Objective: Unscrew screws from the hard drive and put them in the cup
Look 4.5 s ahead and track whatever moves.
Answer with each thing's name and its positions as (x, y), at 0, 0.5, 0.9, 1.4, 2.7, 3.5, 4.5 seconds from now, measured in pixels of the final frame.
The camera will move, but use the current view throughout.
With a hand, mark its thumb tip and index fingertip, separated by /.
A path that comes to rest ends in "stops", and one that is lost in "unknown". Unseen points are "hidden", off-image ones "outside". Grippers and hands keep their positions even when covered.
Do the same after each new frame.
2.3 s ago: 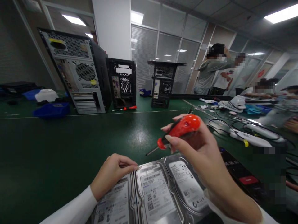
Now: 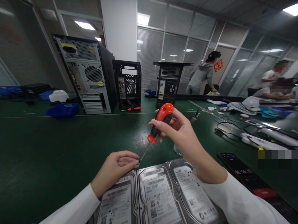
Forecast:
red and black screwdriver: (157, 127) (160, 126) (157, 130) (153, 133) (147, 135) (145, 136) (148, 133)
left hand: (139, 161)/(139, 158) (142, 161)/(140, 164) (144, 171)/(143, 169) (144, 174)/(143, 171) (145, 175)/(141, 169) (145, 173)/(143, 160) (144, 171)/(142, 153)
right hand: (152, 123)/(157, 116) (153, 123)/(160, 116) (151, 126)/(156, 116) (145, 131)/(150, 119) (139, 130)/(144, 121) (139, 131)/(144, 125) (142, 127)/(147, 123)

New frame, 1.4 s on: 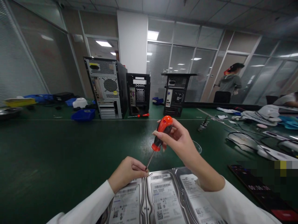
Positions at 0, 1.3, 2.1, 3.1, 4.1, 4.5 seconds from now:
red and black screwdriver: (160, 138) (155, 139) (154, 140) (156, 138) (157, 138) (161, 134)
left hand: (151, 177)/(150, 174) (152, 178)/(148, 172) (152, 176)/(151, 164) (151, 174)/(149, 157) (150, 173)/(143, 152) (148, 171)/(148, 153)
right hand: (154, 135)/(158, 126) (149, 134)/(153, 127) (149, 135)/(152, 131) (151, 132)/(155, 129) (152, 134)/(155, 127) (157, 128)/(160, 122)

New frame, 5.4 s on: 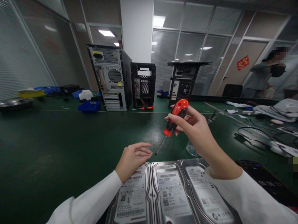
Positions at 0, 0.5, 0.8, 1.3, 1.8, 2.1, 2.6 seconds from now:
red and black screwdriver: (172, 123) (173, 124) (168, 129) (167, 131) (168, 129) (168, 128) (164, 132)
left hand: (152, 157)/(152, 147) (155, 160)/(155, 147) (152, 166)/(155, 147) (154, 164)/(155, 148) (156, 161)/(153, 144) stops
right hand: (169, 116)/(171, 110) (171, 116)/(171, 109) (164, 123)/(166, 115) (162, 127)/(164, 116) (163, 126)/(166, 114) (162, 127)/(165, 116) (159, 128)/(161, 116)

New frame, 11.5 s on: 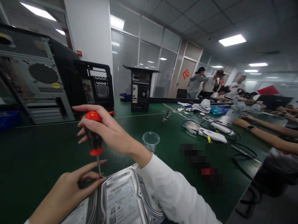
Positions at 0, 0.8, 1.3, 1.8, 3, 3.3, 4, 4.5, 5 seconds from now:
red and black screwdriver: (95, 140) (85, 144) (89, 142) (92, 139) (79, 143) (84, 143) (83, 143) (79, 146) (79, 146)
right hand: (79, 126)/(71, 112) (64, 138)/(67, 123) (66, 127)/(67, 118) (71, 127)/(63, 116) (65, 135)/(71, 116) (64, 137)/(84, 116) (66, 129)/(81, 121) (65, 129)/(64, 126) (67, 127)/(61, 124)

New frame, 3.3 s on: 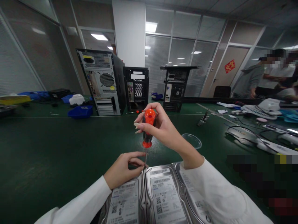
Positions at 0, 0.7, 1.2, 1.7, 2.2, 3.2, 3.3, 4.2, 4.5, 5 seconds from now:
left hand: (145, 168)/(149, 155) (150, 168)/(150, 149) (150, 168)/(151, 154) (150, 167)/(151, 154) (151, 168)/(152, 157) (150, 164)/(150, 159) (150, 164)/(150, 160) (151, 168)/(152, 165) stops
right hand: (137, 127)/(146, 113) (141, 122)/(147, 116) (141, 121)/(139, 119) (142, 120)/(137, 118) (146, 115)/(137, 112) (139, 126)/(138, 118) (137, 128)/(142, 118) (144, 122)/(144, 115) (143, 120)/(143, 113) (144, 118)/(145, 113)

